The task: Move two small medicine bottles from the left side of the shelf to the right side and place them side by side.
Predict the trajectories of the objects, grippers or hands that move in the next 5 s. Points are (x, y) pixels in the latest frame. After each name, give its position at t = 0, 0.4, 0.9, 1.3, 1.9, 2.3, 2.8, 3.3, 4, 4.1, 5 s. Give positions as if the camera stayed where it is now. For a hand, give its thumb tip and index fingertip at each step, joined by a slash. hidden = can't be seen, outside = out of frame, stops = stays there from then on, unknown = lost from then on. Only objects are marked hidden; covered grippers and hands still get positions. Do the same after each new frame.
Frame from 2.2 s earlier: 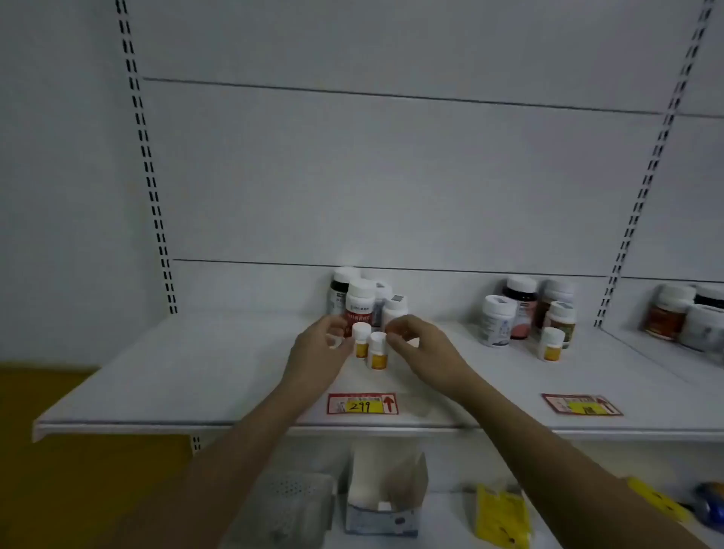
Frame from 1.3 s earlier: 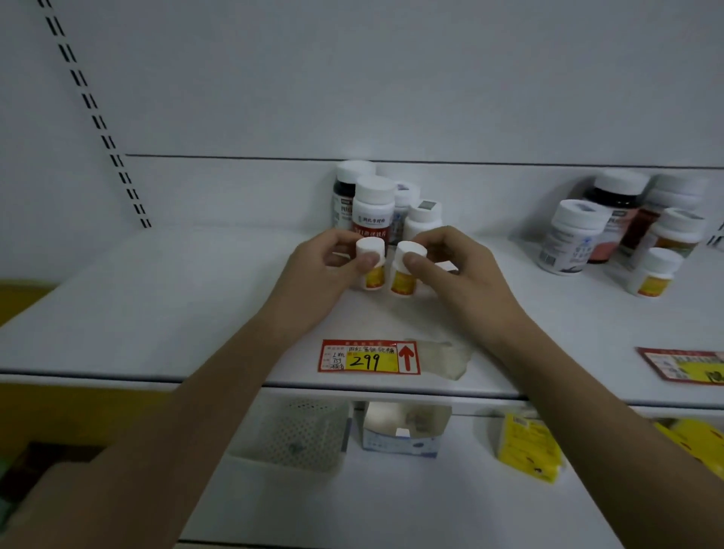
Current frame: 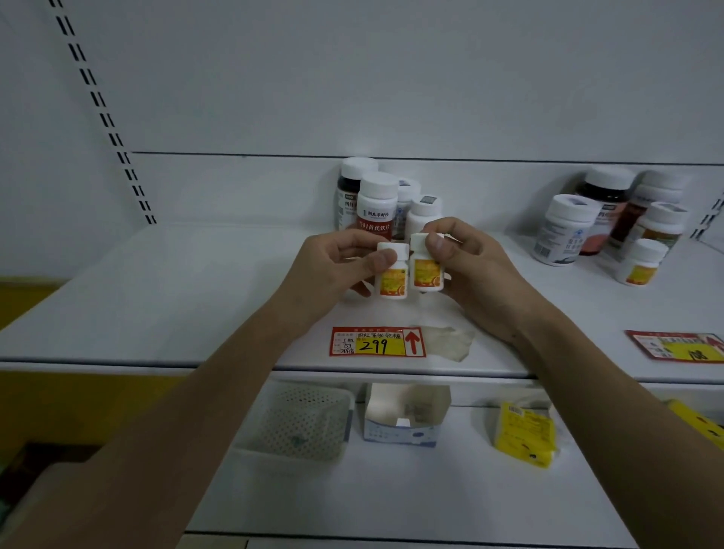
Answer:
small white bottle with yellow label: (393, 271) (403, 254) (659, 234) outside hidden hidden hidden hidden outside outside outside
small white bottle with yellow label: (428, 263) (469, 243) outside hidden hidden hidden hidden hidden outside outside outside
left hand: (388, 254)/(391, 246) (407, 239)/(406, 223) (672, 207)/(678, 192) unknown
right hand: (427, 237)/(418, 238) (474, 222)/(465, 215) outside unknown

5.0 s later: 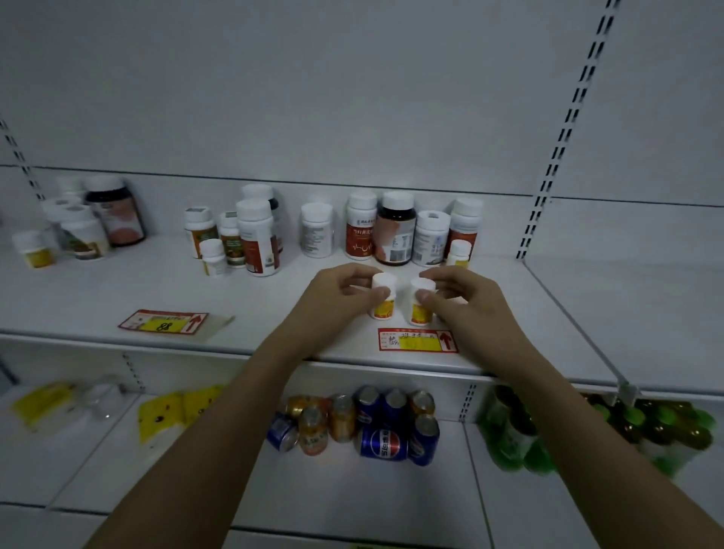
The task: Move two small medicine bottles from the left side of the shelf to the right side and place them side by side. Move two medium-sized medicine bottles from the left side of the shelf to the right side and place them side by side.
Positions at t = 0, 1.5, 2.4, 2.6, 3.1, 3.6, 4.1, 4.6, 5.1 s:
left hand: (384, 288)/(385, 273) (378, 276)/(391, 272) (270, 284)/(257, 301) (148, 304)/(138, 315) outside unknown
right hand: (421, 289)/(422, 274) (428, 278)/(422, 273) (313, 276)/(328, 297) (172, 311)/(194, 331) outside outside outside outside outside

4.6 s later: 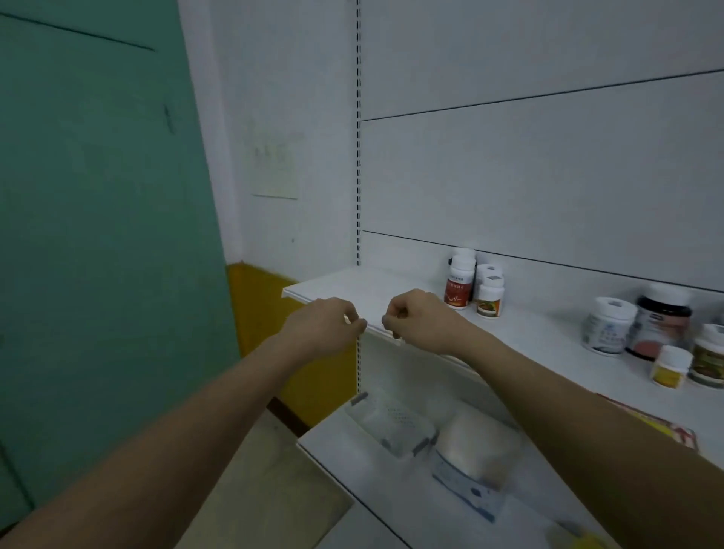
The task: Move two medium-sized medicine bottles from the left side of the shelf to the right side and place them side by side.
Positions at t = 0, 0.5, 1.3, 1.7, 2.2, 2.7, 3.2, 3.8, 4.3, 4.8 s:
white bottle with red label: (459, 278) (459, 278) (461, 279) (466, 283) (456, 270) (460, 274) (461, 274) (441, 259) (430, 268) (660, 357)
white bottle with green and orange label: (490, 295) (490, 295) (490, 295) (488, 294) (486, 280) (487, 274) (484, 276) (456, 255) (463, 269) outside
left hand: (366, 316)/(356, 319) (392, 300)/(396, 305) (462, 286)/(460, 267) (463, 297)/(463, 274) (454, 274)/(458, 263) (458, 279)/(461, 266) (459, 279)/(459, 268) (427, 263)/(447, 249) (419, 277)/(437, 243) (639, 376)/(682, 310)
right hand: (384, 317)/(387, 331) (425, 308)/(423, 309) (501, 266)/(497, 288) (483, 287)/(489, 284) (489, 265)/(491, 267) (493, 255)/(489, 257) (486, 261)/(487, 260) (460, 236)/(467, 233) (459, 239)/(478, 246) outside

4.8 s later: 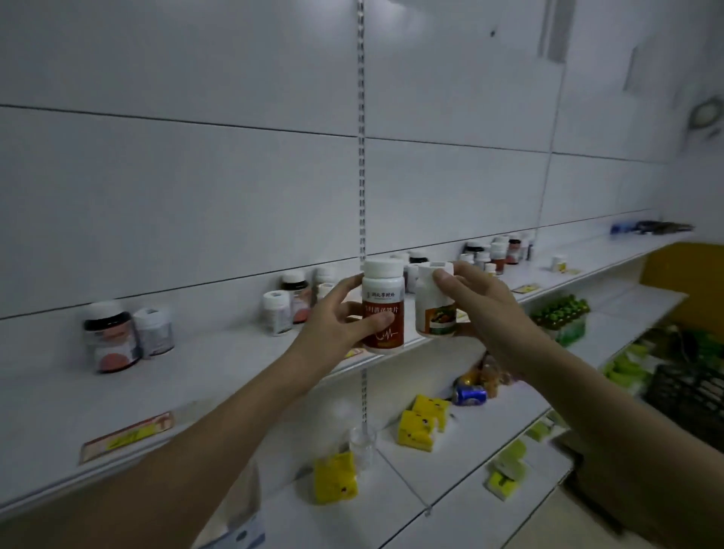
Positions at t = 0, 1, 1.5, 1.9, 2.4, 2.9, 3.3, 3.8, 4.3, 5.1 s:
white bottle with red label: (384, 304) (657, 267) (619, 261) (605, 252) (538, 250) (511, 259) (531, 247) (534, 249) (523, 251) (513, 251)
white bottle with green and orange label: (436, 300) (699, 276) (655, 262) (625, 250) (560, 248) (531, 258) (537, 244) (563, 240) (553, 252) (551, 253)
left hand: (390, 318)/(376, 276) (663, 273)/(648, 250) (627, 265)/(608, 250) (611, 257)/(593, 242) (544, 255)/(525, 241) (519, 264)/(498, 250) (537, 253)/(520, 239) (540, 253)/(524, 241) (530, 256)/(512, 246) (522, 262)/(507, 256)
right hand: (440, 274)/(427, 272) (702, 255)/(689, 257) (659, 245)/(647, 251) (628, 235)/(615, 240) (560, 235)/(551, 238) (532, 248)/(524, 249) (539, 234)/(530, 236) (566, 230)/(556, 232) (553, 244)/(545, 243) (553, 244)/(543, 244)

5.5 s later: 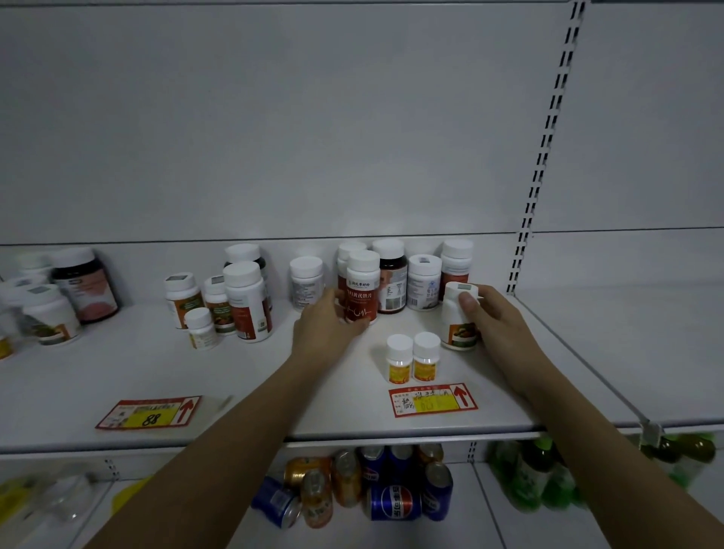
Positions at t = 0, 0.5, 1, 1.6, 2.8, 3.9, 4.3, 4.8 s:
white bottle with green and orange label: (460, 316) (463, 261) (340, 263) (385, 304) (411, 276) (133, 352) (146, 349) (143, 359)
left hand: (371, 318)/(347, 297) (354, 296)/(335, 268) (152, 325)/(153, 323) (332, 367)/(338, 360) (341, 370)/(341, 343) (78, 391)/(93, 358) (76, 390)/(93, 360) (70, 390)/(84, 363)
right hand: (465, 294)/(459, 285) (468, 234)/(464, 229) (342, 229)/(342, 224) (376, 286)/(390, 278) (419, 244)/(421, 231) (117, 334)/(118, 312) (129, 332)/(135, 309) (172, 275)/(163, 274)

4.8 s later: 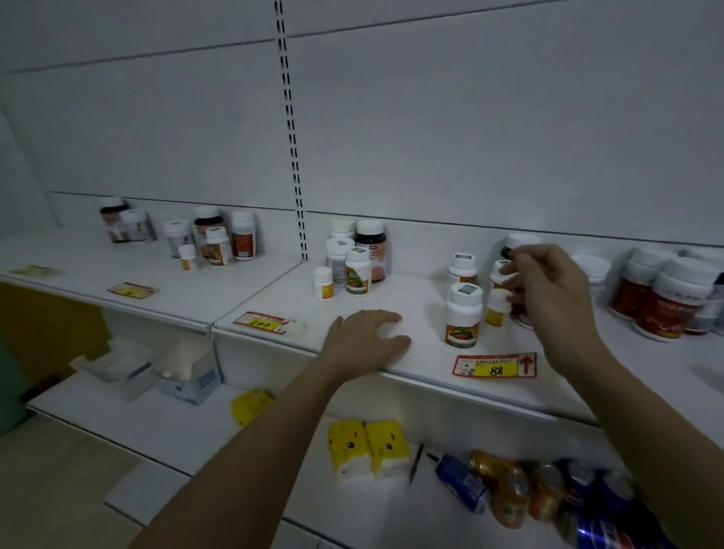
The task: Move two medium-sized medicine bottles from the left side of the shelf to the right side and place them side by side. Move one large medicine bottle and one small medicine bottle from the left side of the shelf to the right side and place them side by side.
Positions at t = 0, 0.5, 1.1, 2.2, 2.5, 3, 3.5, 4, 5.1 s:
large dark bottle with pink label: (114, 220) (114, 220) (114, 220) (114, 220) (114, 219) (112, 220) (103, 220) (74, 211) (61, 230)
white bottle with blue and grey label: (136, 225) (136, 225) (136, 225) (136, 225) (135, 225) (126, 206) (107, 197) (121, 205) (122, 231)
left hand: (406, 335)/(400, 315) (291, 308)/(298, 299) (42, 279)/(53, 278) (94, 204)/(110, 199) (115, 226)/(115, 203) (101, 211)/(117, 205) (92, 208)/(113, 209) (58, 195)/(87, 202) (29, 226)/(89, 219)
right hand: (524, 254)/(510, 253) (375, 224)/(366, 229) (66, 247)/(73, 257) (130, 199)/(128, 201) (123, 222)/(133, 210) (111, 197)/(128, 199) (92, 186)/(103, 188) (108, 195)/(116, 198) (103, 234)/(118, 219)

